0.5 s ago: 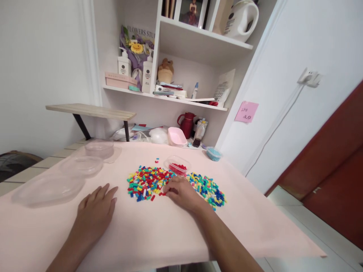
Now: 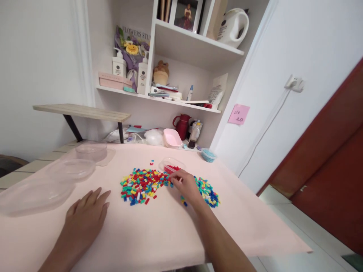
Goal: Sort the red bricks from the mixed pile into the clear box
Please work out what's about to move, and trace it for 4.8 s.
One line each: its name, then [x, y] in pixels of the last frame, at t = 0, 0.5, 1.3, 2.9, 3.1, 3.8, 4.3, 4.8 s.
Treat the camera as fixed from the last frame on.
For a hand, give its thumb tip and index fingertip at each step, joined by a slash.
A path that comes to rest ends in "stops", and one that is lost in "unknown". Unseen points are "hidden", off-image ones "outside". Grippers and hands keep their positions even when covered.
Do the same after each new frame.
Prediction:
red brick: [169, 179] [182, 170] hidden hidden hidden hidden hidden hidden
right hand: [173, 179]/[169, 180] [185, 170]/[181, 171] [184, 188]/[178, 187] [188, 163]/[184, 160] [183, 168]/[179, 169] [171, 185]/[161, 185] [164, 197]/[151, 200] [172, 187]/[162, 189]

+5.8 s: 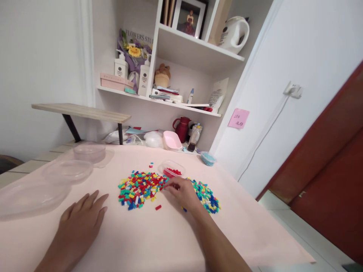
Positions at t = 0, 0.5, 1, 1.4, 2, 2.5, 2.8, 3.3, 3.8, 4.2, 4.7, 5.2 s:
small red brick: [166, 186] [182, 172] hidden hidden hidden hidden hidden hidden hidden hidden hidden hidden
long red brick: [158, 207] [158, 207] [158, 207] [160, 198] [187, 172] hidden hidden hidden hidden hidden hidden hidden
right hand: [169, 186]/[166, 188] [183, 173]/[179, 173] [162, 209]/[158, 208] [165, 194]/[161, 196] [189, 168]/[184, 166] [170, 191]/[160, 191] [182, 184]/[173, 184] [178, 191]/[171, 189] [172, 193]/[171, 191] [183, 190]/[175, 188] [180, 194]/[174, 191] [179, 196]/[176, 194]

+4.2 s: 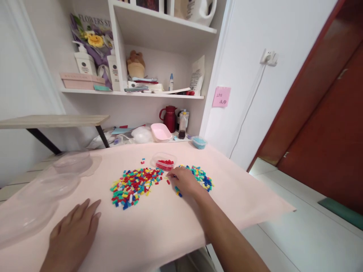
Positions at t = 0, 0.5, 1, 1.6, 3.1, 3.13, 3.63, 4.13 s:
red brick: [168, 181] [169, 181] [170, 182] [169, 160] hidden hidden hidden hidden
right hand: [176, 178]/[168, 179] [173, 183]/[167, 182] [173, 185]/[170, 184] [170, 163]/[165, 161] [165, 185]/[157, 185] [165, 185]/[158, 185] [170, 190]/[160, 193] [170, 187]/[159, 188]

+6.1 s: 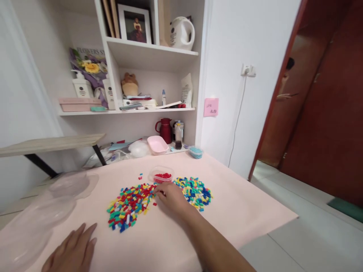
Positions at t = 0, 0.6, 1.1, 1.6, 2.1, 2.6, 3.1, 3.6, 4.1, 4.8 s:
red brick: hidden hidden hidden hidden hidden [156, 211] [157, 212] [158, 213] [168, 172] hidden
right hand: [160, 194]/[153, 195] [161, 204]/[152, 207] [164, 203]/[161, 204] [169, 169]/[166, 171] [157, 208]/[148, 214] [160, 209]/[157, 211] [166, 206]/[157, 207] [164, 211]/[157, 215] [171, 172]/[167, 173] [152, 224]/[143, 223]

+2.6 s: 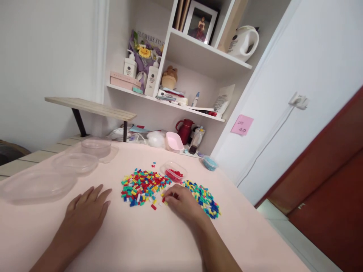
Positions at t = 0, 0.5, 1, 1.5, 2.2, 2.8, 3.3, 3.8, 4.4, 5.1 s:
red brick: [163, 199] [164, 201] [165, 202] [183, 169] hidden hidden hidden hidden hidden hidden
long red brick: [154, 207] [154, 207] [154, 207] [154, 207] [154, 206] [157, 208] [160, 208] [160, 208] [182, 166] hidden
right hand: [169, 200]/[165, 200] [173, 199]/[166, 196] [170, 203]/[164, 203] [186, 171]/[182, 169] [159, 209]/[151, 205] [162, 208]/[154, 207] [163, 210]/[162, 209] [163, 211]/[161, 210] [186, 167]/[181, 167] [168, 189]/[159, 185]

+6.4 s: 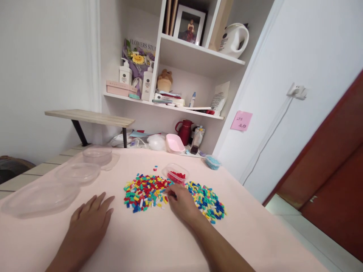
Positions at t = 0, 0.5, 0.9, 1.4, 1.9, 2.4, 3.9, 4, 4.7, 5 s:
right hand: [172, 197]/[165, 196] [170, 199]/[163, 199] [170, 198]/[167, 199] [186, 171]/[182, 170] [164, 201]/[160, 194] [164, 205]/[159, 202] [169, 204]/[155, 199] [156, 208]/[142, 203] [177, 199]/[167, 198] [173, 203]/[162, 203]

